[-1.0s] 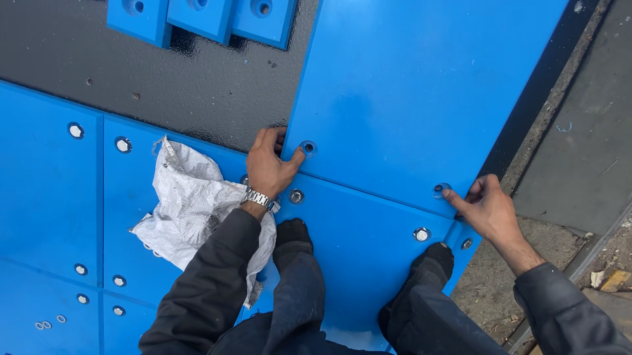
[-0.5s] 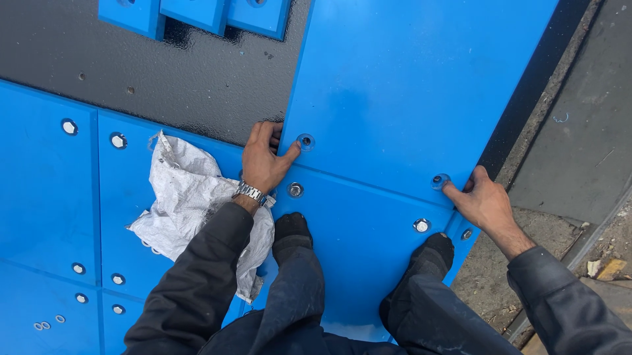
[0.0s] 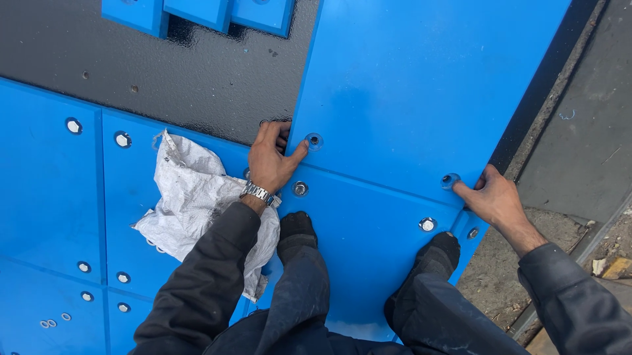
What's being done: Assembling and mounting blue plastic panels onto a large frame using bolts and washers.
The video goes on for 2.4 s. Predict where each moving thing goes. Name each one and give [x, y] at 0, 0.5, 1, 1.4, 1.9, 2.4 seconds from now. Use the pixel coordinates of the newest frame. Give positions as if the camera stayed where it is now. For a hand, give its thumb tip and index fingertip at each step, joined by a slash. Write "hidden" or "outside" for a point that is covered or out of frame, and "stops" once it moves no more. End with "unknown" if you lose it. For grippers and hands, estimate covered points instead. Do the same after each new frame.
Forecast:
large blue plastic panel with four corner holes: [421, 69] [405, 69] [401, 66] [400, 54] [400, 68] [411, 79]
left hand: [307, 145]/[290, 128] [301, 144]/[283, 127] [299, 144]/[279, 127] [299, 145]/[277, 130] [303, 150]/[278, 141] [309, 152]/[285, 143]
right hand: [458, 186]/[476, 183] [448, 184]/[469, 183] [446, 181]/[466, 181] [442, 181]/[461, 178] [443, 187]/[463, 181] [445, 195]/[463, 194]

